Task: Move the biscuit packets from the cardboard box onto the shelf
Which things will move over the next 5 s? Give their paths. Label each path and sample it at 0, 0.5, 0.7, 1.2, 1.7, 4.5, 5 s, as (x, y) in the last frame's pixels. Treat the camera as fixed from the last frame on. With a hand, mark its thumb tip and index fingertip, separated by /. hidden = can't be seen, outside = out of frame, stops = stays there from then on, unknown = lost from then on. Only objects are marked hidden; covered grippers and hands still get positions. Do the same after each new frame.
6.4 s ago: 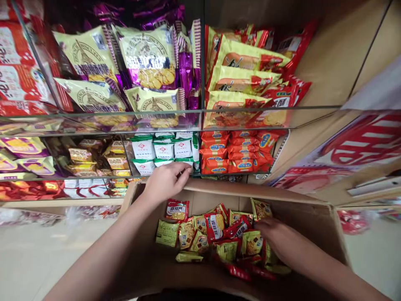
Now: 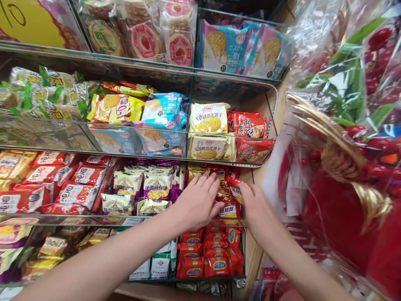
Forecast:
red walnut biscuit packet: (236, 190) (219, 178) (221, 181) (231, 191) (231, 191) hidden hidden
red walnut biscuit packet: hidden hidden hidden outside outside (219, 175) (222, 179)
left hand: (223, 204)/(219, 181) (222, 200)/(208, 184) (221, 199)/(208, 184) (228, 207)/(217, 176) (213, 261)/(230, 230) (222, 211)/(211, 184) (226, 216)/(212, 184)
right hand: (249, 200)/(237, 185) (221, 168)/(217, 161) (220, 171)/(216, 162) (233, 217)/(230, 208) outside (219, 164)/(215, 163) (218, 173)/(223, 173)

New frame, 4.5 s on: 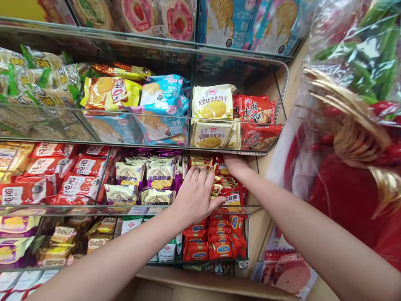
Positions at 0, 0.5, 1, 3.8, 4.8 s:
red walnut biscuit packet: hidden outside outside (224, 167) (224, 173)
left hand: (227, 198)/(214, 172) (231, 202)/(215, 172) (205, 207)/(223, 174) (220, 199)/(215, 176) (224, 204)/(219, 175)
right hand: (222, 152)/(217, 152) (221, 161)/(225, 162) outside (219, 168)/(228, 166) (231, 174)/(233, 165)

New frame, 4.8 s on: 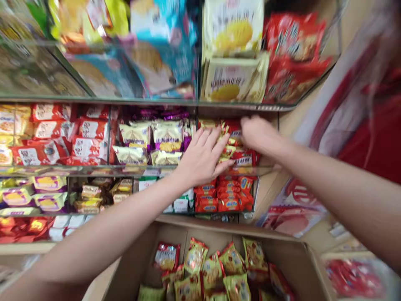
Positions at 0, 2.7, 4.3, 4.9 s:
red walnut biscuit packet: (282, 283) (268, 209) (241, 136) (241, 136)
left hand: (233, 163)/(228, 134) (233, 215)/(240, 199) unknown
right hand: (240, 136)/(243, 126) (282, 194)/(282, 177) (257, 289)/(250, 283) (250, 283)/(242, 282)

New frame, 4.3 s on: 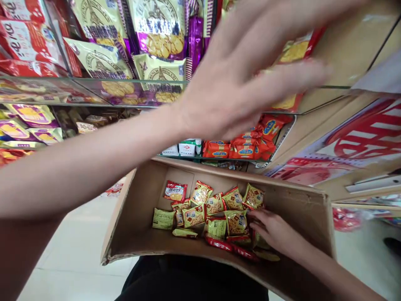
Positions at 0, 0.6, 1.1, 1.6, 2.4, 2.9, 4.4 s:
red walnut biscuit packet: hidden hidden (234, 215) (253, 187) (261, 172) (257, 190) outside
right hand: (254, 221)/(247, 216) (245, 215)/(238, 213) (243, 214)/(235, 212) (275, 173)/(266, 182) (283, 181)/(275, 189) (287, 171)/(277, 161) (399, 115)/outside

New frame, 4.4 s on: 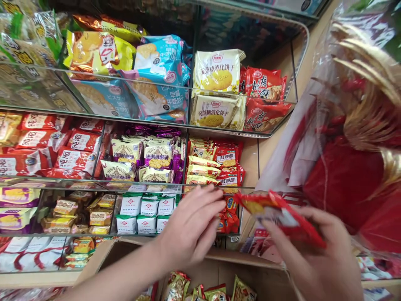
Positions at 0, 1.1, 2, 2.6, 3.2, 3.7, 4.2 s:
red walnut biscuit packet: (279, 217) (225, 156) (230, 160) stops
red walnut biscuit packet: hidden hidden hidden hidden (221, 289) (222, 277) (232, 259)
left hand: (216, 222)/(227, 200) (229, 176)/(209, 156) (225, 189)/(228, 159) (222, 262)/(234, 262) outside/(219, 276) (212, 237)/(210, 250) (212, 225)/(211, 229)
right hand: (264, 222)/(280, 209) (225, 162)/(223, 150) outside outside/(235, 300) (224, 278)/(227, 284) (238, 253)/(234, 264) (243, 269)/(239, 251)

